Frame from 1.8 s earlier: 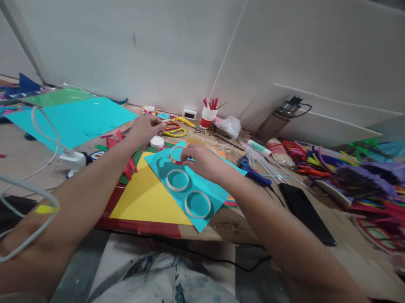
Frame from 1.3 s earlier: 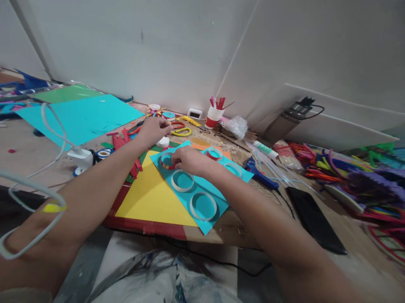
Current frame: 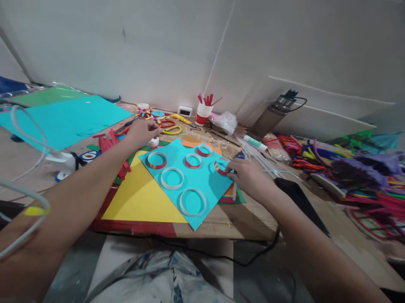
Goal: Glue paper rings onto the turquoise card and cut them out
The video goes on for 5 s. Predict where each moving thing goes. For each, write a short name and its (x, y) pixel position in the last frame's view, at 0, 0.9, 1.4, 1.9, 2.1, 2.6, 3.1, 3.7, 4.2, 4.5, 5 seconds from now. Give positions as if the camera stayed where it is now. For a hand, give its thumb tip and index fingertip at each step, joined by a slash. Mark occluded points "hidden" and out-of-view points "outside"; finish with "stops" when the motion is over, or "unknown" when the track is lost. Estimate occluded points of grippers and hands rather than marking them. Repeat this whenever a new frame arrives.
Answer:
yellow and red scissors: (170, 128) (170, 128) (170, 128) (170, 128) (170, 128) (170, 128) (170, 128) (170, 128) (170, 128) (170, 128) (160, 123)
red and white paper ring: (222, 167) (174, 151) stops
left hand: (162, 130)/(160, 135) (162, 130)/(161, 134) (169, 135)/(169, 134) (172, 144)/(173, 140) (171, 143)/(172, 139) (166, 133)/(166, 133) (164, 131)/(164, 131) (165, 131)/(164, 132) (154, 121)/(155, 122) (153, 120)/(154, 121) (152, 118)/(153, 119)
right hand: (229, 173)/(226, 175) (184, 155)/(181, 158) (197, 147)/(195, 144) (197, 162)/(198, 163) (201, 158)/(200, 159) (221, 167)/(220, 166) (224, 199)/(214, 195) (226, 191)/(219, 191) (213, 147)/(208, 148) (180, 128)/(175, 126) (169, 130)/(163, 123)

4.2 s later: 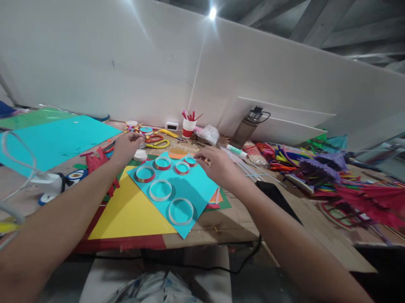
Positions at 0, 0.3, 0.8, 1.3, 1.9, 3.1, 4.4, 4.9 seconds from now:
turquoise card with white rings glued on: (175, 189) (175, 189) (175, 189) (175, 189) (175, 189) (183, 189) (197, 183) (197, 179)
yellow and red scissors: (154, 141) (154, 141) (149, 140) (155, 138) (193, 132) (218, 169) (241, 179) (244, 176)
red and white paper ring: (145, 174) (145, 174) (145, 174) (145, 174) (145, 174) (145, 174) (173, 160) (174, 154)
red and white paper ring: (162, 163) (162, 163) (162, 163) (162, 163) (162, 163) (162, 163) (190, 160) (190, 154)
red and white paper ring: (182, 167) (182, 167) (182, 167) (182, 167) (182, 167) (182, 167) (201, 169) (201, 165)
red and white paper ring: (190, 161) (190, 161) (190, 161) (190, 161) (190, 161) (190, 161) (217, 168) (217, 163)
left hand: (143, 138)/(144, 139) (142, 138)/(143, 138) (141, 136)/(142, 137) (141, 134)/(143, 134) (157, 146)/(158, 147) (157, 148)/(159, 148) (163, 165)/(160, 168) (166, 167)/(159, 170)
right hand: (196, 159)/(193, 160) (167, 144)/(163, 141) (158, 145)/(152, 140) (167, 140)/(155, 132) (189, 142)/(189, 135) (222, 172)/(223, 165) (229, 182)/(234, 174) (229, 179)/(235, 171)

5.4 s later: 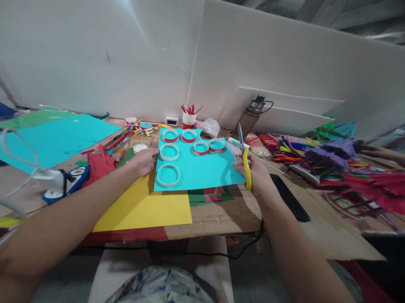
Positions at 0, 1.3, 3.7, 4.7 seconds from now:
turquoise card with white rings glued on: (196, 162) (191, 159) hidden (179, 135)
yellow and red scissors: (245, 158) (250, 151) (203, 180) (201, 181)
red and white paper ring: (170, 136) (162, 134) hidden (144, 120)
red and white paper ring: (189, 136) (181, 132) hidden (162, 111)
red and white paper ring: (201, 147) (194, 143) hidden (181, 118)
red and white paper ring: (217, 146) (209, 140) hidden (193, 114)
right hand: (229, 163)/(237, 155) (238, 151)/(244, 147) (190, 170)/(195, 186) (186, 175)/(195, 186)

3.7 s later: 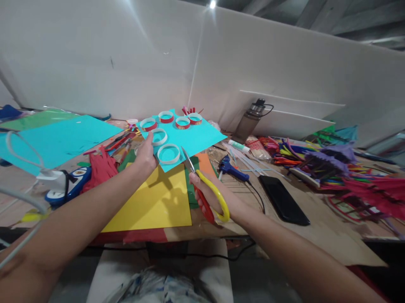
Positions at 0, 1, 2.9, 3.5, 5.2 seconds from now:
red and white paper ring: hidden (146, 123) (119, 162) stops
red and white paper ring: hidden (164, 113) hidden (156, 118) (157, 116)
red and white paper ring: hidden (182, 121) hidden (181, 127) (183, 133)
red and white paper ring: hidden (194, 118) hidden (197, 124) (202, 130)

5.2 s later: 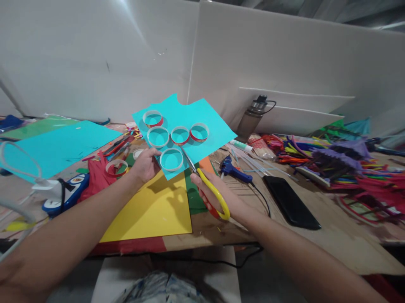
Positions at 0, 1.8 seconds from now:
turquoise card with white rings glued on: (182, 133) (155, 141)
red and white paper ring: (180, 136) (180, 151)
red and white paper ring: (199, 132) (194, 155)
left hand: (163, 153)/(164, 146) (149, 146)/(146, 140)

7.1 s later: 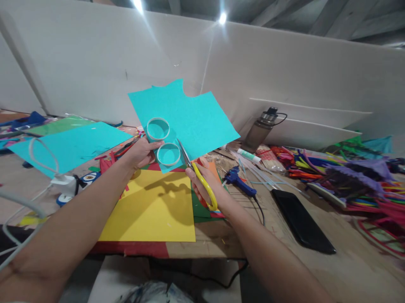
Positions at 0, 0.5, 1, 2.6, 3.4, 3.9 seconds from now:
yellow and red scissors: (196, 173) (196, 173) (196, 174) (199, 173) (202, 173) (207, 170)
left hand: (169, 144)/(164, 138) (170, 145)/(163, 139) (169, 147)/(165, 140) (166, 148)/(164, 142) (148, 121)/(156, 133) (157, 124)/(159, 128)
right hand: (183, 170)/(192, 178) (184, 170)/(193, 178) (184, 171)/(193, 178) (184, 172)/(196, 178) (188, 172)/(197, 178) (195, 167)/(204, 176)

